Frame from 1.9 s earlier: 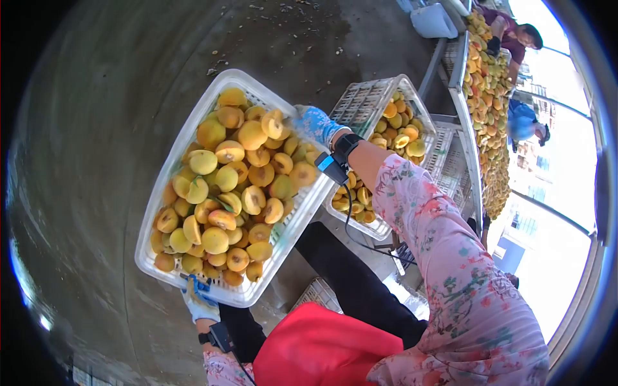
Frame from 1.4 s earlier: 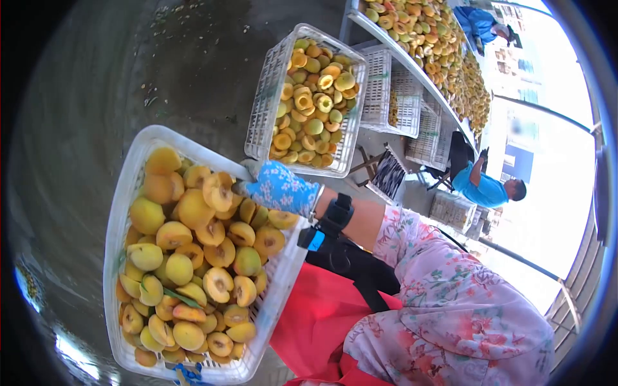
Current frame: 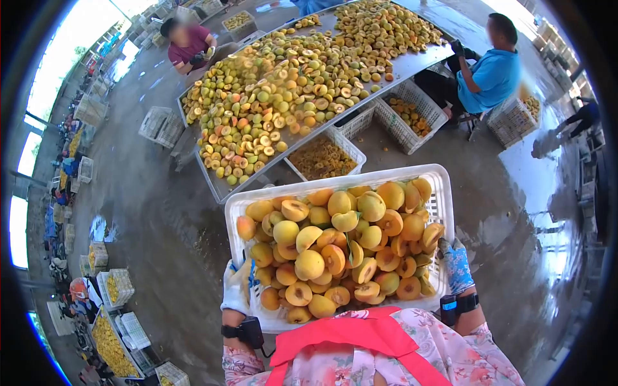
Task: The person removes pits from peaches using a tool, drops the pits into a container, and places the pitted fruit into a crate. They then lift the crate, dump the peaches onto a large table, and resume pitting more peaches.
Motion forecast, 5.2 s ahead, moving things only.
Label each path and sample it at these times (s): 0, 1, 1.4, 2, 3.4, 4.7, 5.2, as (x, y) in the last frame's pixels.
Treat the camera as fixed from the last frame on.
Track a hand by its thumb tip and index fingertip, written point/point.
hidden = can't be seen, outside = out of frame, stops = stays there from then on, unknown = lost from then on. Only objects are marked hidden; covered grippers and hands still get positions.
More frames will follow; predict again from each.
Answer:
white plastic crate: (338, 247) (286, 124) (287, 117) (289, 117) (265, 84) (262, 74) (249, 82)
left hand: (250, 258)/(249, 257) (231, 140)/(237, 147) (275, 141)/(267, 143) (283, 157)/(283, 160) (253, 121)/(254, 129) (247, 119)/(253, 122) (246, 118)/(252, 118)
right hand: (440, 240)/(439, 240) (348, 95)/(355, 103) (340, 91)/(349, 99) (345, 125)/(343, 123) (284, 51)/(289, 50) (279, 36)/(281, 40) (262, 47)/(263, 47)

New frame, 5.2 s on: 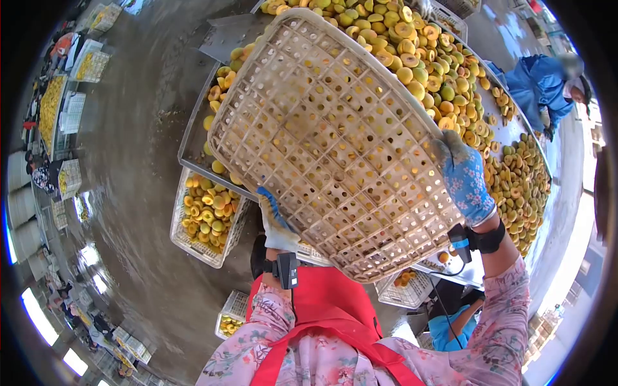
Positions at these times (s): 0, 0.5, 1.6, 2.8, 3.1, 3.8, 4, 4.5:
white plastic crate: (333, 150) (353, 141) (379, 119) (364, 145) (351, 160) (202, 247) (142, 313) (152, 270)
left hand: (259, 192)/(278, 178) (291, 188)/(298, 179) (386, 200)/(357, 167) (355, 250)/(353, 219) (345, 262)/(345, 237) (292, 307)/(297, 283) (227, 372)/(214, 354) (158, 322)/(152, 317)
right hand: (437, 143)/(439, 137) (462, 98)/(460, 90) (479, 76)/(479, 74) (502, 79)/(500, 69) (494, 78)/(496, 69) (108, 297)/(77, 237) (123, 322)/(103, 309) (139, 310)/(138, 309)

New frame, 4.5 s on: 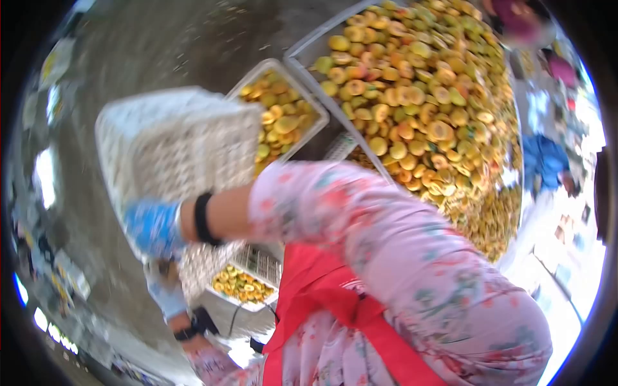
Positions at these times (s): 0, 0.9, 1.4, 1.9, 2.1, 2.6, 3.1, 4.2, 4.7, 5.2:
white plastic crate: (183, 179) (235, 198) (236, 194) (283, 225) stops
metal pitting tool: hidden hidden hidden hidden (384, 209) (399, 251) (411, 259) (400, 220) (389, 200) (390, 196)
yellow peach half: hidden (381, 144) (381, 144) (381, 144) (381, 144) (381, 144) hidden (383, 142) (385, 183) (392, 189)
left hand: (171, 265)/(161, 255) (197, 213)/(188, 211) (192, 209)/(183, 211) (228, 178)/(219, 180) (232, 173)/(222, 173) (384, 189)/(381, 178) (385, 165)/(386, 149) (388, 158)/(392, 143) (397, 186)/(401, 185) (400, 198)/(404, 188)
right hand: (156, 245)/(154, 242) (361, 192)/(363, 191) (350, 174)/(351, 172) (358, 182)/(360, 177) (379, 213)/(384, 209) (387, 249)/(396, 247) (402, 260)/(412, 258) (393, 228)/(395, 222) (384, 206)/(388, 202) (384, 200)/(389, 200)

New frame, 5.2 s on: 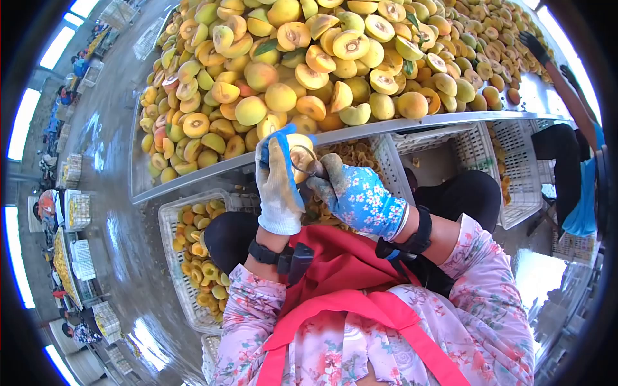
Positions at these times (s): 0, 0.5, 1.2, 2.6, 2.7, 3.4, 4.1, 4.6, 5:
metal pitting tool: (315, 169) (325, 170) (323, 189) (306, 162) (305, 164) (308, 170) (315, 166) (323, 184) (327, 178)
yellow peach half: (298, 157) (318, 147) (322, 155) hidden hidden hidden hidden hidden hidden
yellow peach half: (250, 110) (250, 110) (250, 110) (287, 150) (289, 152) (298, 156) (303, 154) (271, 175) hidden
left hand: (299, 150)/(287, 130) (298, 138)/(310, 132) (320, 163)/(316, 137) (261, 132)/(275, 120) (263, 133)/(277, 122) (299, 146)/(292, 120) (293, 145)/(298, 127) (248, 159)/(264, 152) (253, 146)/(222, 134)
right hand: (312, 186)/(326, 172) (323, 181)/(321, 179) (330, 180)/(331, 209) (306, 178)/(312, 162) (306, 180)/(313, 164) (308, 187)/(315, 176) (317, 178)/(317, 206) (338, 198)/(341, 223) (334, 197)/(339, 192)

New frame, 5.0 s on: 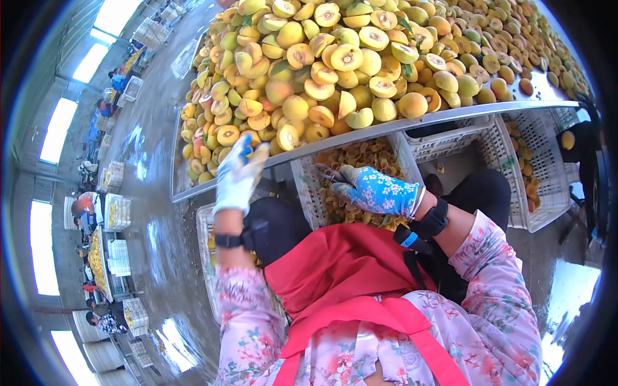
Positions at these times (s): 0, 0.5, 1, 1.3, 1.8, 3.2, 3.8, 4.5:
metal pitting tool: (331, 175) (328, 137) (321, 153) (322, 167) (322, 173) (325, 176) (323, 168) hidden
yellow peach half: (251, 141) (305, 148) (307, 154) (308, 158) (311, 158) (318, 158) stops
left hand: (267, 148)/(245, 140) (298, 139)/(304, 129) (306, 140)/(310, 132) (292, 142)/(302, 133) (289, 142)/(304, 134) (299, 141)/(313, 139) (298, 144)/(314, 140) (298, 149)/(319, 144)
right hand: (336, 190)/(344, 187) (324, 155)/(333, 149) (320, 168)/(322, 154) (322, 179)/(330, 167) (317, 183)/(325, 176) (323, 186)/(328, 176) (316, 182)/(316, 189) (318, 188)/(335, 191)

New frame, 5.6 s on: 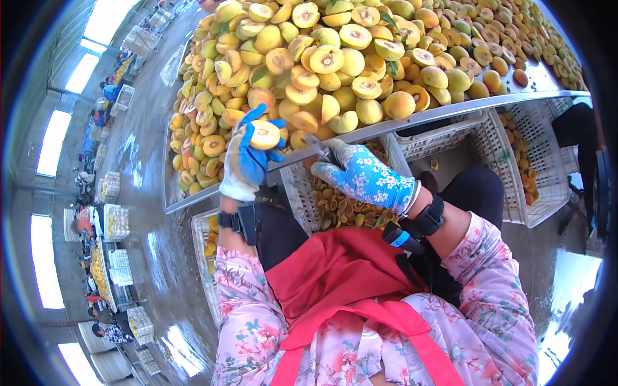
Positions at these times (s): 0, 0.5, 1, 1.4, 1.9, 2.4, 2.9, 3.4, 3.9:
metal pitting tool: (323, 152) (303, 181) (296, 180) (296, 180) (297, 176) (303, 183) (326, 186) (318, 144) (308, 137)
yellow peach half: (263, 134) (293, 166) (293, 162) (292, 161) (292, 163) (270, 177) hidden hidden hidden
yellow peach half: hidden (271, 136) (271, 136) (271, 136) (271, 136) (271, 136) (271, 136) (271, 140) (284, 163)
left hand: (243, 124)/(264, 112) (273, 149)/(286, 140) (277, 156)/(284, 141) (272, 153)/(284, 140) (276, 159)/(287, 142) (277, 175)/(272, 158) (265, 138)/(260, 119) (284, 150)/(276, 130) (270, 150)/(281, 147)
right hand: (320, 171)/(324, 155) (302, 191)/(308, 176) (290, 193)/(293, 190) (286, 193)/(295, 196) (290, 194)/(300, 203) (301, 205)/(304, 215) (335, 205)/(336, 187) (310, 164)/(313, 149) (306, 157)/(310, 150)

